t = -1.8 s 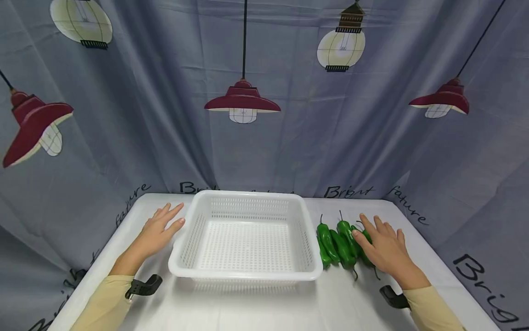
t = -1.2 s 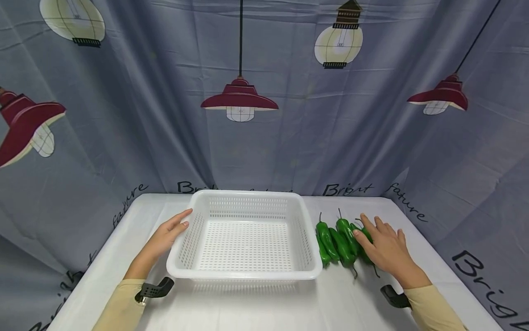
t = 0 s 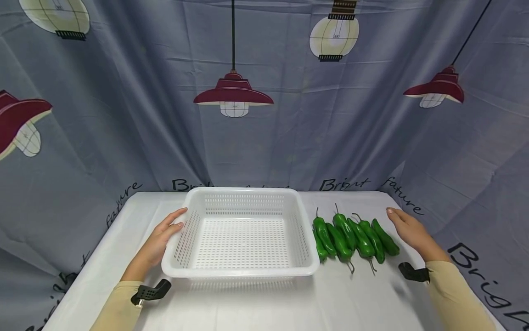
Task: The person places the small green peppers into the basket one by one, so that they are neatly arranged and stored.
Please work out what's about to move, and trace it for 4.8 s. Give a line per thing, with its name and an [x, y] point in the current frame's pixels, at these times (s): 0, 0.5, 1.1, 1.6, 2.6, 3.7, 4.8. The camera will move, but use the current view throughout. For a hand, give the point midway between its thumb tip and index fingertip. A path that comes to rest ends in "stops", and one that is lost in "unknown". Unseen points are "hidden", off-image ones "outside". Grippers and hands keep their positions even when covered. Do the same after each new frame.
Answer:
small light green pepper: [385, 237] [385, 237] [384, 237] [386, 238] [378, 223] [326, 207] [242, 212]
right hand: [396, 210] [394, 227] [387, 232] [385, 234] [381, 215] [331, 199] [245, 207]

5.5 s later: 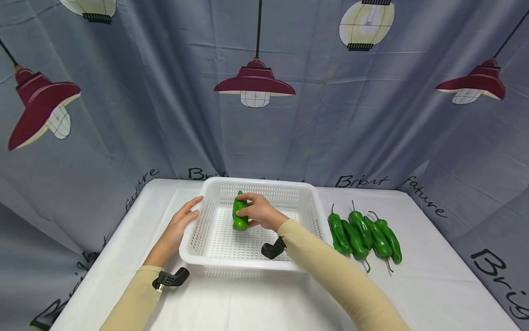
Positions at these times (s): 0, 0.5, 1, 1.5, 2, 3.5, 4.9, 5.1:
small light green pepper: [241, 211] [229, 215] [222, 219] [219, 226] stops
right hand: [240, 207] [228, 212] [221, 216] [222, 222] [223, 221] [361, 185] [404, 222] [403, 225]

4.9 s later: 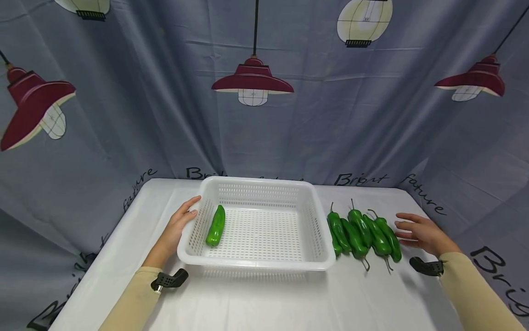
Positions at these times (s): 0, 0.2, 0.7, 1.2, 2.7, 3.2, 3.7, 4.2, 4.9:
green pepper with curved stem: [389, 237] [389, 237] [389, 237] [389, 237] [395, 236] [390, 228] [379, 217] [362, 209] [337, 202]
right hand: [404, 221] [403, 224] [398, 229] [393, 229] [397, 228] [393, 221] [381, 207] [365, 197] [340, 190]

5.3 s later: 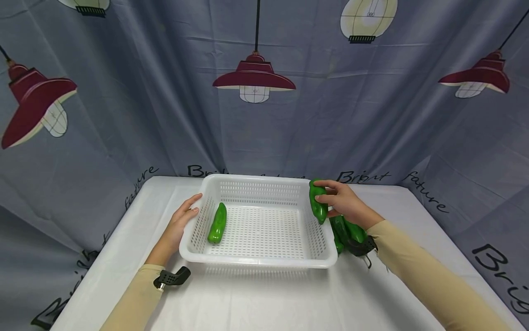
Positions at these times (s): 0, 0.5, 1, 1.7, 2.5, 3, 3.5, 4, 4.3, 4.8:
green pepper with curved stem: [318, 201] [295, 200] [272, 204] [250, 214] [242, 225] [236, 227] [230, 230] stops
right hand: [320, 190] [297, 190] [272, 196] [248, 207] [240, 219] [235, 221] [233, 223] [233, 223] [233, 222] [248, 213]

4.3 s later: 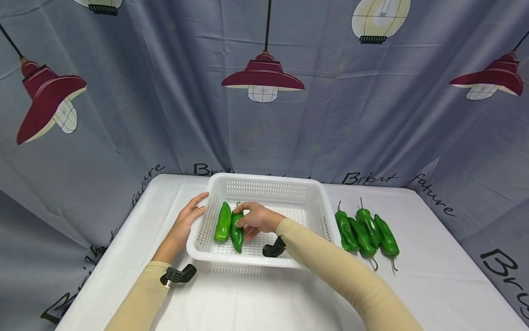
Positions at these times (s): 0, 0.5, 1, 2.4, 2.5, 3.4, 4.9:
right hand: [239, 222] [254, 212] [300, 196] [408, 214] [408, 217] [395, 226] [386, 229]

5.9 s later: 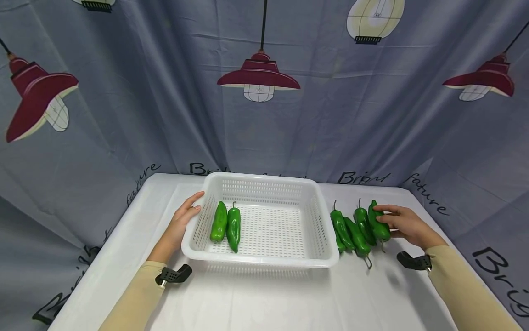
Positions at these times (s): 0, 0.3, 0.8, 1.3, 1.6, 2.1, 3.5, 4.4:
dark green pepper with long stem: [378, 222] [366, 210] [342, 200] [314, 198] [298, 200] [278, 203] [258, 213] [252, 217]
right hand: [382, 214] [369, 202] [345, 190] [316, 189] [302, 192] [280, 195] [257, 208] [250, 213]

